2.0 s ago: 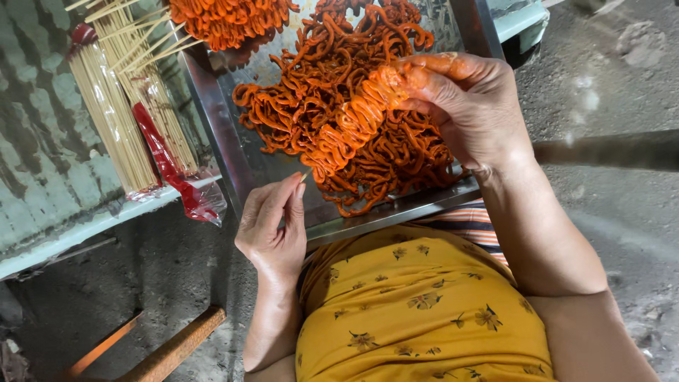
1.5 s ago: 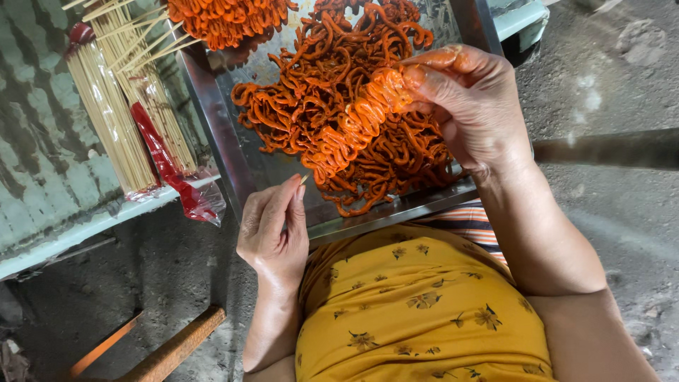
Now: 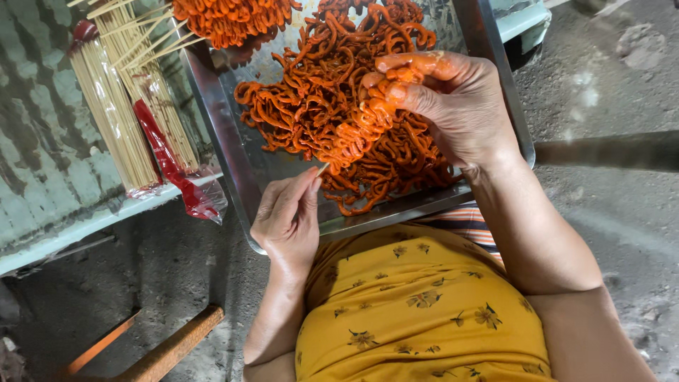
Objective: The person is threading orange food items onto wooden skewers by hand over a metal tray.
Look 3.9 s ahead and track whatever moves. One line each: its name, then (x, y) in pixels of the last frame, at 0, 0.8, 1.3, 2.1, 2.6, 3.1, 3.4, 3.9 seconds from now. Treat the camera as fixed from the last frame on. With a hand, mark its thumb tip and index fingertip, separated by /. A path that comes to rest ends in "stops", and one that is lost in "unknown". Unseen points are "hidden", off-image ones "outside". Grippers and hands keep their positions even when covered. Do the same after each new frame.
wooden skewer full of orange food: (366, 121) (361, 101) (365, 112) (372, 97) hidden hidden hidden hidden
left hand: (315, 179)/(309, 169) (318, 163)/(309, 153) (320, 170)/(313, 158) (315, 170)/(308, 161) (149, 54)/(148, 51) (142, 56)/(125, 44) (150, 125)/(139, 115) (150, 138)/(145, 132)
right hand: (397, 92)/(392, 62) (351, 129)/(350, 75) (387, 94)/(379, 77) (350, 142)/(350, 111) (393, 173)/(386, 152) (402, 166)/(397, 152) (403, 154)/(403, 142) (401, 146)/(402, 135)

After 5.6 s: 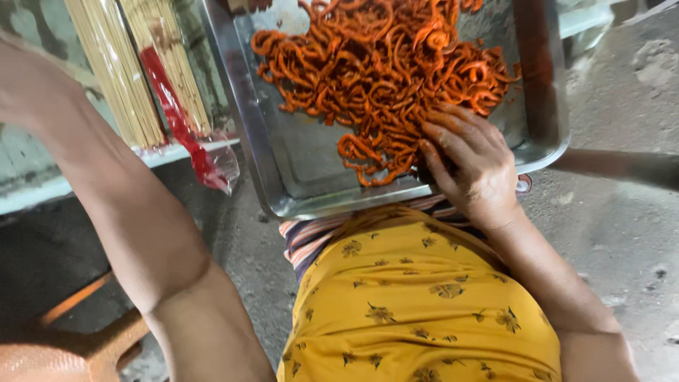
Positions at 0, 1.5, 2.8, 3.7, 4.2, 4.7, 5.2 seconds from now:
thin wooden skewer: hidden (311, 222) (312, 224) (325, 174) (337, 171) (336, 182) (327, 187)
orange marinated food strand: hidden hidden hidden (434, 128) (428, 107) (429, 112) (431, 117)
left hand: outside (324, 215)/(328, 205) (323, 216)/(326, 204) (314, 184)/(318, 171) (344, 168)/(345, 149) (349, 171)/(349, 157) (342, 175)/(342, 162)
right hand: (427, 140)/(430, 123) (444, 110)/(444, 42) (455, 130)/(465, 116) (436, 130)/(437, 114) (433, 98)/(440, 74) (406, 105)/(406, 87) (446, 124)/(434, 107)

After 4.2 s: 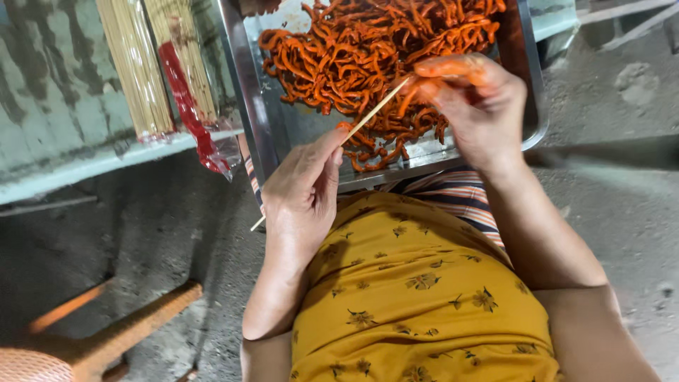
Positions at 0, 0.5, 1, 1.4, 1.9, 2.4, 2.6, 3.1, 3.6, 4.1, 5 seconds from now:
thin wooden skewer: (331, 153) (330, 166) (322, 172) (319, 177) (320, 175) (325, 168) (327, 162) (329, 162) (320, 168) (322, 173) (326, 161)
orange marinated food strand: (416, 90) (418, 100) (421, 108) (420, 111) (406, 114) (410, 115) (413, 109) (419, 106) (412, 107) (411, 116) (413, 93)
left hand: (337, 150)/(338, 130) (343, 155)/(342, 139) (336, 161)/(335, 147) (337, 162)/(336, 148) (339, 160)/(339, 143) (339, 155)/(341, 142) (344, 150)/(345, 137) (347, 150)/(349, 134) (339, 158)/(342, 142) (344, 164)/(347, 144) (347, 149)/(344, 135)
right hand: (421, 83)/(425, 58) (396, 93)/(395, 76) (436, 115)/(423, 98) (429, 115)/(424, 94) (406, 103)/(398, 90) (404, 98)/(398, 87) (412, 87)/(402, 85) (419, 81)/(412, 75) (414, 94)/(409, 78) (400, 107)/(398, 87) (430, 74)/(424, 55)

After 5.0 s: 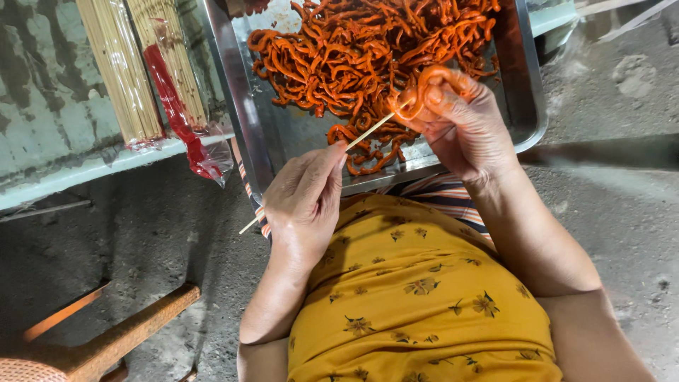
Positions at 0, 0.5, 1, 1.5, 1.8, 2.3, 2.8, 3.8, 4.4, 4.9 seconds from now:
thin wooden skewer: (321, 170) (322, 169) (321, 171) (327, 168) (327, 170) (325, 173) (327, 162) (358, 130) (310, 129) (315, 126)
orange marinated food strand: (411, 98) (411, 97) (403, 103) (405, 105) (404, 108) (403, 106) (397, 102) (379, 107) (333, 96) (335, 99)
left hand: (343, 157)/(339, 144) (341, 160)/(341, 144) (338, 157)/(336, 146) (344, 156)/(339, 146) (346, 158)/(343, 145) (344, 164)/(343, 147) (341, 154)/(335, 142) (334, 157)/(328, 143) (298, 154)/(286, 142) (295, 154)/(288, 141)
right hand: (428, 77)/(421, 57) (423, 82)/(420, 62) (420, 88)/(408, 51) (421, 88)/(420, 65) (426, 92)/(427, 78) (425, 105)/(429, 85) (416, 104)/(422, 69) (393, 107)/(382, 88) (378, 130)/(381, 120) (455, 91)/(454, 72)

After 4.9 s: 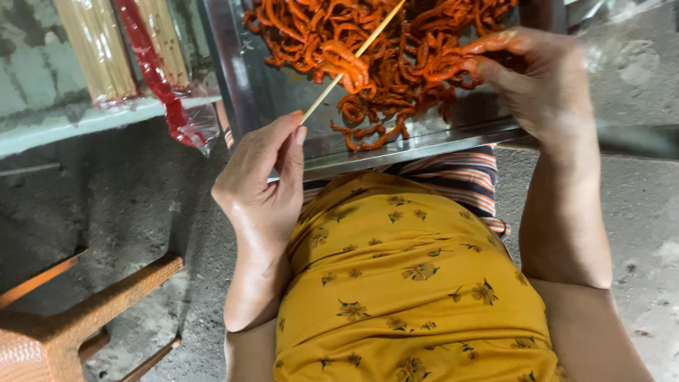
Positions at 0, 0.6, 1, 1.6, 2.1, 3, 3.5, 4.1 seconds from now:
thin wooden skewer: (323, 97) (330, 100) (331, 103) (345, 118) (347, 115) (347, 124) (357, 129) (352, 133)
orange marinated food strand: (346, 67) (355, 69) (357, 71) (378, 88) (379, 86) (386, 95) (396, 103) (394, 110)
orange marinated food strand: hidden (441, 68) (453, 69) (455, 56) (452, 74) (446, 74) (454, 72) (457, 86)
left hand: (299, 128)/(292, 113) (307, 127)/(300, 113) (309, 128)/(303, 116) (326, 137)/(321, 124) (329, 134)/(325, 121) (334, 136)/(334, 122) (343, 141)/(344, 125) (338, 143)/(340, 129)
right hand: (471, 66)/(473, 45) (444, 83)/(456, 75) (465, 78)/(464, 62) (475, 73)/(485, 58) (460, 69)/(456, 56) (454, 73)/(445, 61) (477, 63)/(463, 57) (472, 80)/(462, 67)

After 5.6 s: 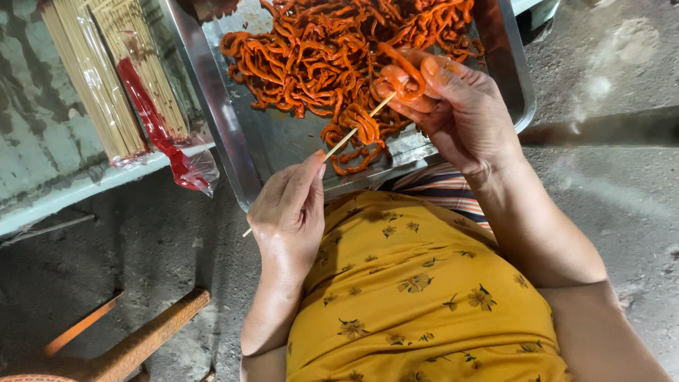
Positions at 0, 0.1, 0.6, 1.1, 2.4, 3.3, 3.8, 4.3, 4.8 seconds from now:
thin wooden skewer: (327, 157) (327, 156) (326, 156) (326, 156) (326, 162) (318, 158) (326, 150) (335, 146) (341, 129)
orange marinated food strand: (362, 124) (361, 125) (360, 124) (361, 124) (361, 134) (354, 127) (361, 118) (364, 115) (357, 110)
orange marinated food strand: (406, 77) (405, 77) (399, 78) (396, 73) (408, 93) (399, 93) (404, 77) (379, 101) (370, 97)
right hand: (436, 70)/(414, 58) (434, 75)/(417, 61) (432, 84)/(426, 66) (415, 98)/(421, 70) (421, 81)/(419, 62) (417, 97)/(419, 77) (425, 66)/(409, 62) (396, 98)/(382, 92) (385, 93)/(372, 88)

